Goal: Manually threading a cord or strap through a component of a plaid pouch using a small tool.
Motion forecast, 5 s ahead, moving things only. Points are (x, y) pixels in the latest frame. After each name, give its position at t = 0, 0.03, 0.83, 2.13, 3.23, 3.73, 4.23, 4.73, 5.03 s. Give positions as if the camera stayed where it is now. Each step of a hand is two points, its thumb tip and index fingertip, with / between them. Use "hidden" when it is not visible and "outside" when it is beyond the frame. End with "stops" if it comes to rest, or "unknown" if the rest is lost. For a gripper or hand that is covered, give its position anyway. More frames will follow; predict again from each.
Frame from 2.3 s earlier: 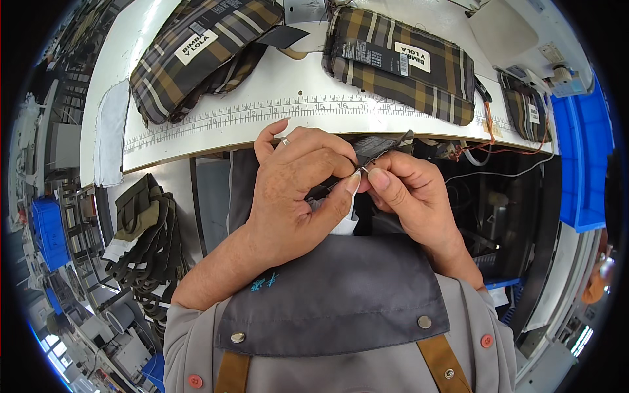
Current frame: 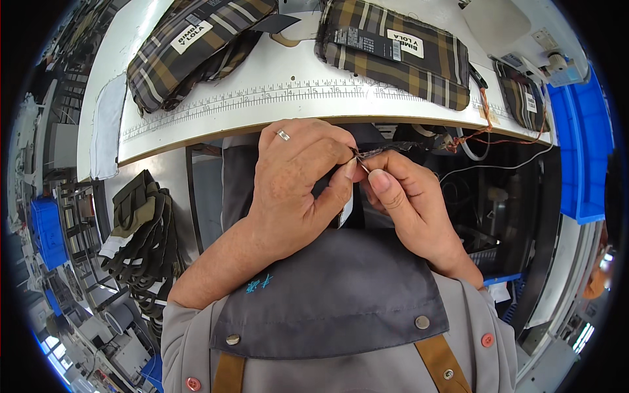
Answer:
plaid pouch piece with white lining: (362, 157) (362, 157) (359, 161) (328, 173) (353, 170) (353, 170) (365, 165) (370, 154) (370, 156)
small metal thread snips: (366, 169) (366, 169) (400, 163) (399, 229) (370, 184) (419, 180) (426, 171) (374, 182) (374, 182)
left hand: (340, 164)/(342, 169) (340, 164)/(343, 168) (346, 178)/(347, 176) (324, 155)/(319, 156) (337, 182)/(335, 175) (323, 177)/(320, 172) (339, 178)/(336, 173) stops
right hand: (367, 174)/(357, 178) (368, 174)/(357, 179) (384, 169)/(381, 161) (365, 253)/(368, 204) (364, 186)/(363, 175) (387, 166)/(396, 163) (390, 166)/(409, 138) (360, 189)/(363, 172) (357, 189)/(362, 171)

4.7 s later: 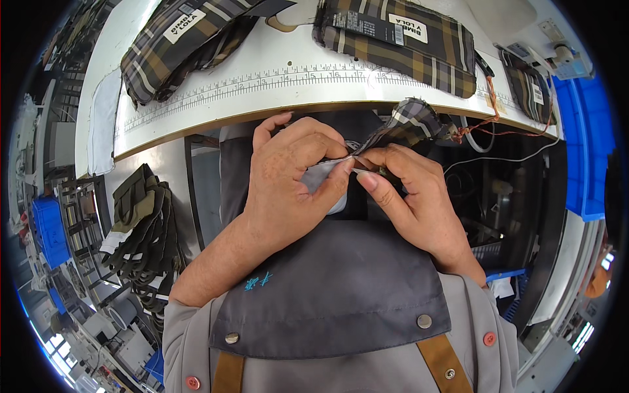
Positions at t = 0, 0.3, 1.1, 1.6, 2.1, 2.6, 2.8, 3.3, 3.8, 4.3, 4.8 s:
plaid pouch piece with white lining: (374, 142) (373, 145) (378, 140) (367, 160) (369, 162) (389, 136) (390, 137) (391, 132) (367, 167) (366, 152) (362, 149)
small metal thread snips: (377, 172) (377, 172) (374, 170) (434, 166) (423, 184) (387, 177) (387, 178) (367, 169) (410, 176) (410, 186) (382, 181)
left hand: (343, 165)/(340, 163) (343, 168)/(341, 166) (345, 175)/(345, 171) (329, 171)/(329, 164) (349, 174)/(339, 167) (347, 169)/(343, 164) (346, 173)/(344, 167) (348, 176)/(348, 175) (336, 177)/(333, 172) (345, 173)/(334, 168) (345, 168)/(342, 166)
right hand: (362, 179)/(365, 161) (359, 179)/(365, 160) (361, 176)/(366, 167) (399, 151)/(402, 143) (388, 174)/(397, 159) (368, 184)/(369, 167) (367, 182)/(367, 167) (366, 175)/(368, 178) (382, 168)/(390, 159) (380, 181)/(388, 171) (365, 197)/(365, 174)

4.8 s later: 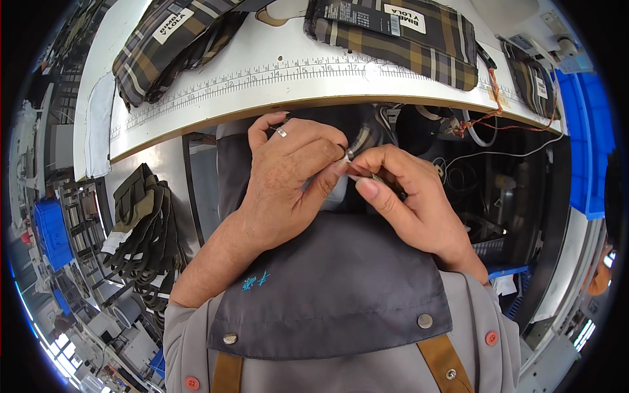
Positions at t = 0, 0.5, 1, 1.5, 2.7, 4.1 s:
plaid pouch piece with white lining: (358, 145) (363, 142) (359, 154) (357, 147) (352, 149) (347, 161)
small metal thread snips: (378, 179) (361, 171) (398, 173) (415, 172) (356, 175) hidden
left hand: (340, 165)/(337, 163) (342, 171)/(339, 172) (346, 180)/(344, 177) (318, 173)/(308, 161) (334, 175)/(337, 175) (339, 180)/(331, 175)
right hand: (360, 196)/(360, 172) (362, 178)/(359, 174) (369, 177)/(376, 164) (380, 164)/(390, 158) (356, 181)/(357, 181) (360, 173)/(362, 164)

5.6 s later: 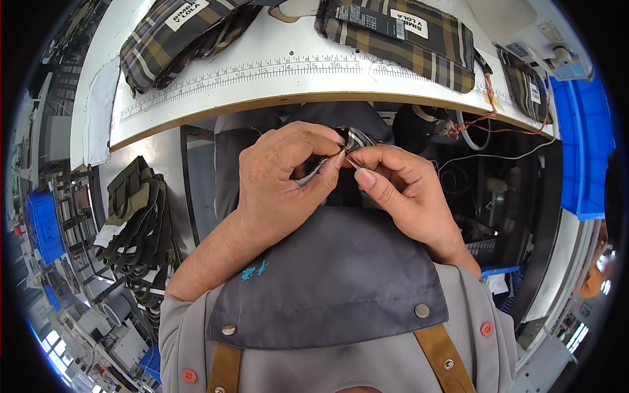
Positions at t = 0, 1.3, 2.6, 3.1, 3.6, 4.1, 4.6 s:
plaid pouch piece with white lining: (349, 140) (353, 142) (355, 146) (359, 143) (360, 137) (360, 135) (356, 141)
small metal thread snips: (356, 166) (356, 162) (417, 155) (412, 152) (379, 172) (356, 165) (405, 176)
left hand: (331, 161)/(330, 153) (334, 167)/(334, 159) (328, 159)/(317, 149) (338, 158)/(330, 156) (333, 159)/(333, 152) (334, 165)/(339, 157) (336, 166)/(333, 159)
right hand: (358, 178)/(347, 163) (361, 168)/(346, 166) (381, 149)/(387, 149) (380, 151)/(389, 133) (357, 178)/(357, 158) (355, 175)/(353, 164) (371, 164)/(371, 152)

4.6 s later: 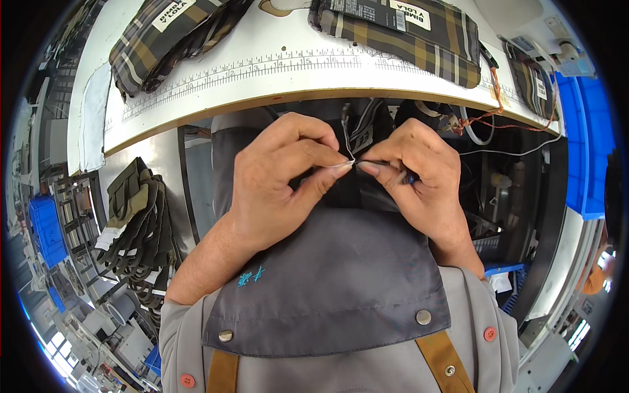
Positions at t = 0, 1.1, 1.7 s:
small metal thread snips: (408, 177) (355, 181) (352, 169)
right hand: (372, 163)/(371, 152) (355, 183)/(356, 163) (355, 176)/(351, 164)

